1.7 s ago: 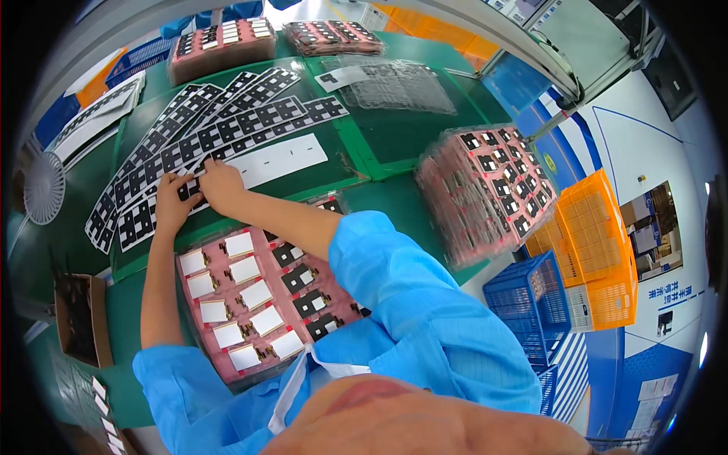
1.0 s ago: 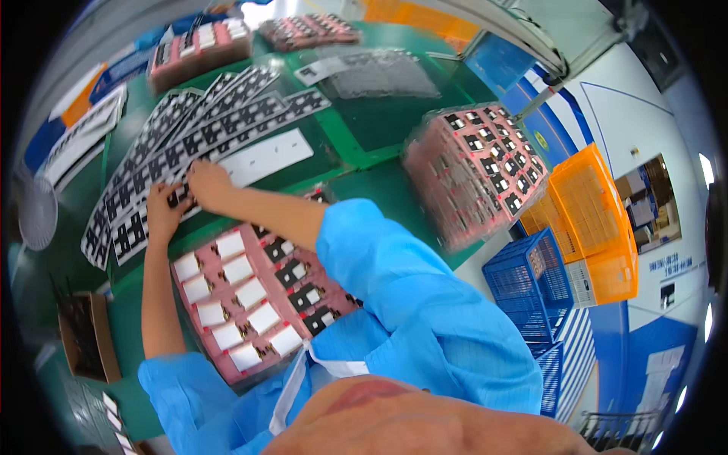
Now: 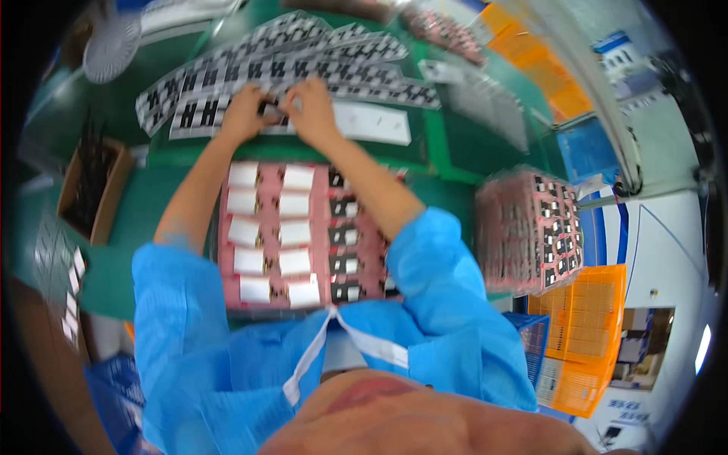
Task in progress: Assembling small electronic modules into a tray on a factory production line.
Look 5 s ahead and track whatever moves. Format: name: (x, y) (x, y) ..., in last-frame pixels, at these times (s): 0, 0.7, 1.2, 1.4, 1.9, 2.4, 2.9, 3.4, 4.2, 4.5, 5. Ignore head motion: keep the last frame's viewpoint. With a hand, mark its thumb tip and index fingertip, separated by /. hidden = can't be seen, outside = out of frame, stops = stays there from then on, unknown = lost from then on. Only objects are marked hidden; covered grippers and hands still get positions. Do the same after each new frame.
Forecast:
black die-cut adhesive film: (273, 109) (348, 241) (315, 288) (307, 290) (298, 304) (301, 296) stops
left hand: (270, 121)/(267, 96) (230, 224)/(233, 214) (280, 299)/(282, 276) (279, 298)/(283, 273) (289, 315)/(276, 293) (288, 307)/(282, 277) (289, 308)/(282, 277) (289, 307)/(281, 278) (288, 306)/(280, 279) (289, 308)/(282, 280) (285, 301)/(284, 274)
right hand: (279, 106)/(286, 104) (356, 222)/(357, 217) (323, 266)/(324, 261) (317, 267)/(318, 262) (310, 281)/(310, 278) (312, 276)/(313, 273) (310, 281)/(310, 277) (310, 281)/(311, 277) (311, 278)/(311, 275) (311, 279)/(311, 276) (310, 279)/(315, 272)

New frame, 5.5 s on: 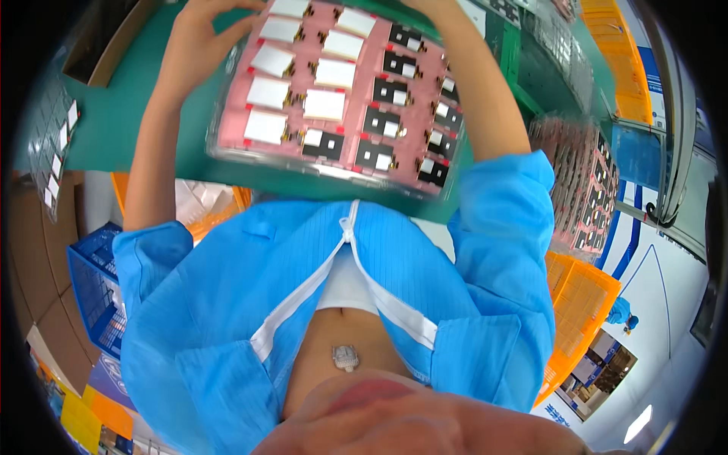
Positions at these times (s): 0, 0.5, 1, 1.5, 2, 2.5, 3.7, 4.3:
black die-cut adhesive film: hidden hidden (321, 27) (329, 108) (316, 111) (312, 108) stops
left hand: (230, 42)/(235, 26) outside outside (279, 123)/(290, 95) (282, 122)/(295, 92) (284, 130)/(290, 97) stops
right hand: outside outside (334, 27)/(343, 25) (341, 107)/(346, 97) (333, 101)/(335, 98) (328, 97)/(330, 95) (327, 102)/(332, 96) (325, 104)/(328, 96)

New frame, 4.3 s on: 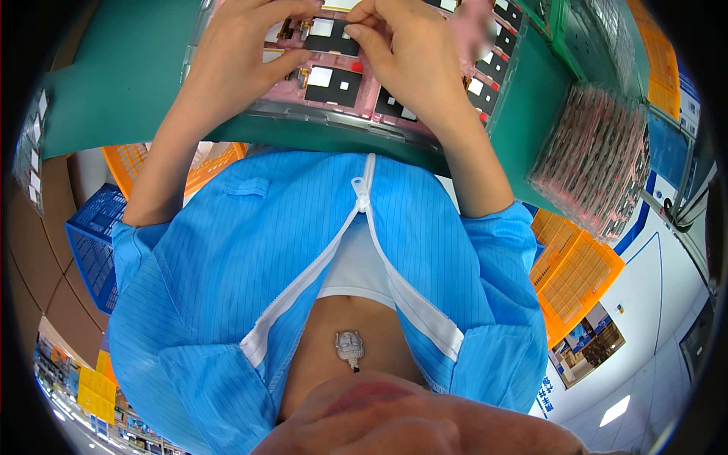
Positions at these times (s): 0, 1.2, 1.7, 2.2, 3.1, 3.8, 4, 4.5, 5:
left hand: (293, 57)/(310, 15) outside unknown
right hand: (355, 29)/(360, 20) outside outside outside outside outside outside outside outside

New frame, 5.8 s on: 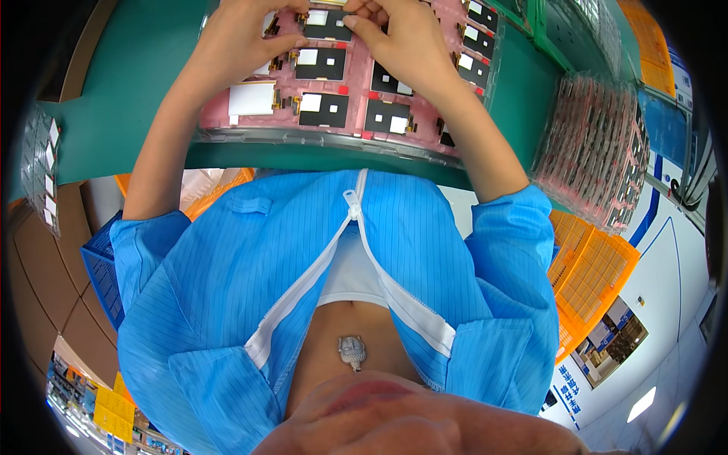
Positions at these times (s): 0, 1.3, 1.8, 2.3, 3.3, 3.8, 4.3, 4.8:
left hand: (296, 38)/(297, 10) outside outside outside outside outside outside unknown
right hand: (351, 19)/(353, 11) outside outside outside outside outside outside outside

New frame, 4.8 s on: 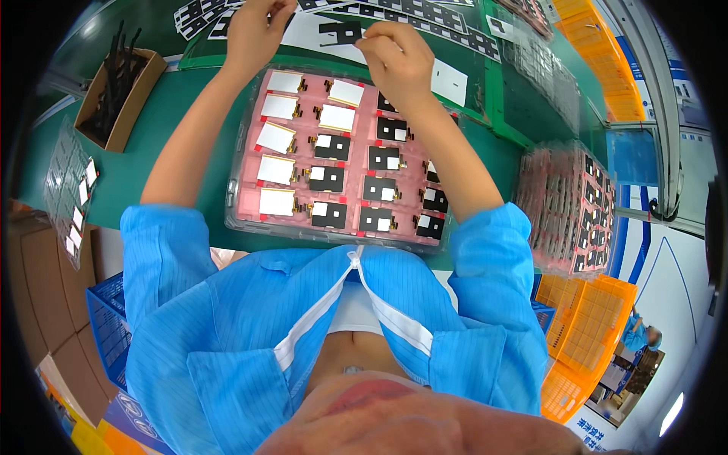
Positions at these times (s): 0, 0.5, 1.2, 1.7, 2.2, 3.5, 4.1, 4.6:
black die-cut adhesive film: (341, 33) (481, 94) (464, 109) (462, 117) (421, 105) (340, 114) stops
left hand: (292, 15)/(286, 13) (315, 24)/(317, 26) (316, 18)/(310, 17) (326, 20)/(330, 13) (309, 36)/(313, 32) (311, 126)/(321, 99) stops
right hand: (363, 44)/(364, 43) (480, 100)/(491, 101) (468, 121)/(480, 124) (465, 127)/(476, 129) (429, 114)/(436, 112) (355, 107)/(358, 105) stops

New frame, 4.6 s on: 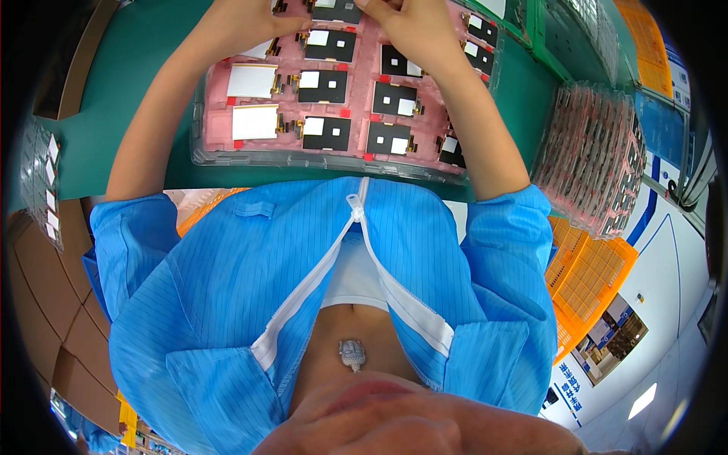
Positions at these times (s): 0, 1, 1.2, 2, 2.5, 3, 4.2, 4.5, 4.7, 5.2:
left hand: (298, 24)/outside (299, 25)/outside (297, 24)/outside (302, 20)/outside outside outside outside outside outside outside
right hand: (357, 3)/outside (359, 3)/outside (358, 2)/outside (361, 2)/outside outside outside outside outside stops

